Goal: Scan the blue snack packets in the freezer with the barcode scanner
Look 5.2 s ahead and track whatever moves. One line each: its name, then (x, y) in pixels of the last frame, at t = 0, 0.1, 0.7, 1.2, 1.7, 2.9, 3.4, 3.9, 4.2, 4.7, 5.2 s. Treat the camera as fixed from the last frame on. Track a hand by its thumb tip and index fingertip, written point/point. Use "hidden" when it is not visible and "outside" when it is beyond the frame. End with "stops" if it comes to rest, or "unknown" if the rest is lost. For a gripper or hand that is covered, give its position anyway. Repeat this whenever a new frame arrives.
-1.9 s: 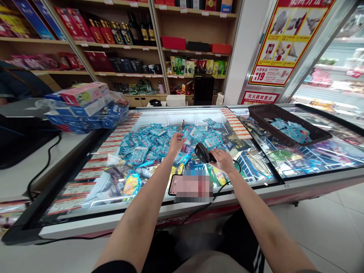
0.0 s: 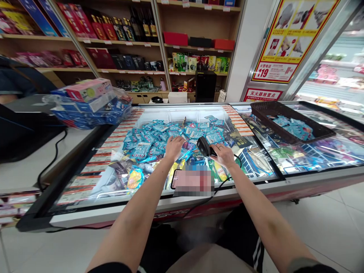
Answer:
black barcode scanner: (205, 147) (205, 147) (206, 140) (206, 142) (201, 148) (199, 151) (199, 152) (201, 147) (202, 147) stops
blue snack packet: hidden hidden (194, 136) (190, 132) (189, 137) (186, 134) (186, 134) hidden hidden hidden hidden
left hand: (181, 145)/(189, 143) (179, 143)/(186, 142) (193, 137)/(192, 133) (188, 135)/(188, 135) (185, 139)/(186, 136) (182, 139)/(181, 133) (183, 139)/(181, 133) (173, 136)/(166, 131) (175, 136)/(164, 129) (181, 140)/(185, 140) (185, 141)/(189, 138)

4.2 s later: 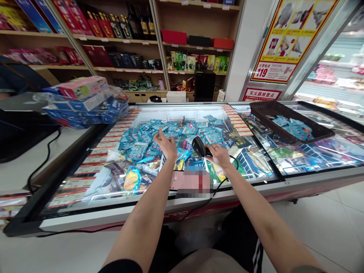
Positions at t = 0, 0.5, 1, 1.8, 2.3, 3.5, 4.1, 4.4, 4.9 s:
blue snack packet: hidden hidden hidden (187, 141) (183, 140) (177, 138) hidden hidden hidden
bunch of blue snack packets: hidden hidden hidden hidden hidden hidden (158, 146) (158, 146) (151, 143)
left hand: (173, 136)/(161, 129) (179, 140)/(183, 141) (183, 142)/(187, 138) (190, 146)/(185, 135) (183, 141)/(181, 134) (174, 136)/(172, 135) (175, 136)/(170, 130) (188, 143)/(190, 141) (172, 140)/(175, 138)

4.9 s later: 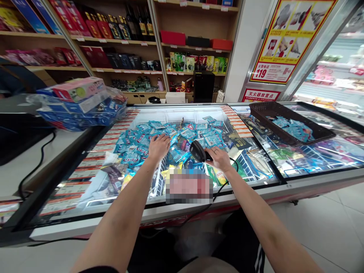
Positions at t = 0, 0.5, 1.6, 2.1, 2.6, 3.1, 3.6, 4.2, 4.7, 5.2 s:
black barcode scanner: (199, 152) (199, 152) (199, 151) (200, 150) (200, 151) (200, 151) (199, 151) (207, 145) stops
left hand: (170, 143)/(174, 140) (173, 139)/(173, 138) (186, 137)/(177, 122) (177, 139)/(175, 133) (178, 140)/(177, 131) (180, 140)/(180, 135) (180, 140)/(181, 135) (169, 139)/(164, 132) (186, 144)/(187, 138) (188, 144)/(188, 139)
right hand: (205, 160)/(206, 150) (205, 160)/(206, 150) (205, 159)/(206, 149) (206, 158)/(206, 149) (205, 159)/(206, 150) (205, 159)/(206, 150) (205, 159)/(206, 151) (210, 152)/(212, 144) stops

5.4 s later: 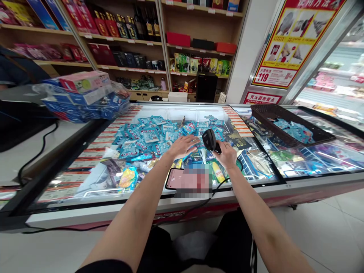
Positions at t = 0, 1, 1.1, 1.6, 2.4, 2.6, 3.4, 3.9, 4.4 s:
black barcode scanner: (210, 141) (205, 144) stops
left hand: (195, 147)/(200, 140) (190, 141)/(186, 132) (191, 141)/(186, 135) (185, 138)/(186, 132) (185, 138)/(187, 132) (185, 138)/(187, 132) (182, 137)/(185, 130) (181, 143)/(180, 137) (175, 144)/(179, 142)
right hand: (213, 149)/(216, 142) (210, 153)/(211, 144) stops

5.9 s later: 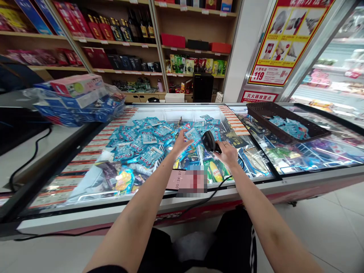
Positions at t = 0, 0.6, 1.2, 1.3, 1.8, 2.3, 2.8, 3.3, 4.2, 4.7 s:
black barcode scanner: (210, 143) (207, 146) (205, 148) (204, 148) (204, 149) (204, 148) (205, 148) (207, 145) (211, 142) (219, 146)
left hand: (195, 140)/(189, 131) (189, 137)/(188, 134) (184, 135)/(183, 132) (185, 135)/(184, 133) (187, 137)/(187, 135) unknown
right hand: (214, 150)/(216, 143) (212, 155)/(213, 146) (211, 156)/(212, 146) (211, 156)/(211, 147) (210, 157)/(211, 147) (210, 157)/(210, 148) (211, 155)/(212, 146) (212, 153)/(213, 145) (214, 149)/(216, 142) (224, 152)/(224, 143)

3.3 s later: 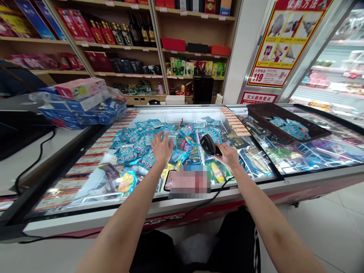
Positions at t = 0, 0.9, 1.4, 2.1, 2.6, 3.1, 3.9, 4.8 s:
black barcode scanner: (209, 146) (213, 142) (221, 146) (220, 145) (219, 146) (218, 148) (212, 151) (212, 150)
blue snack packet: hidden hidden (205, 140) (205, 139) (197, 135) (192, 134) (193, 141) (194, 136)
left hand: (174, 141)/(172, 134) (188, 146)/(191, 141) (204, 143)/(204, 137) (208, 145)/(204, 136) (197, 137)/(191, 132) (193, 134)/(191, 133) (191, 137)/(188, 140) (191, 138)/(186, 137)
right hand: (214, 153)/(215, 145) (217, 150)/(218, 143) (226, 153)/(226, 144) (226, 152)/(226, 144) (225, 154)/(225, 145) (225, 155)/(224, 146) (218, 157)/(217, 149) (219, 157)/(218, 149)

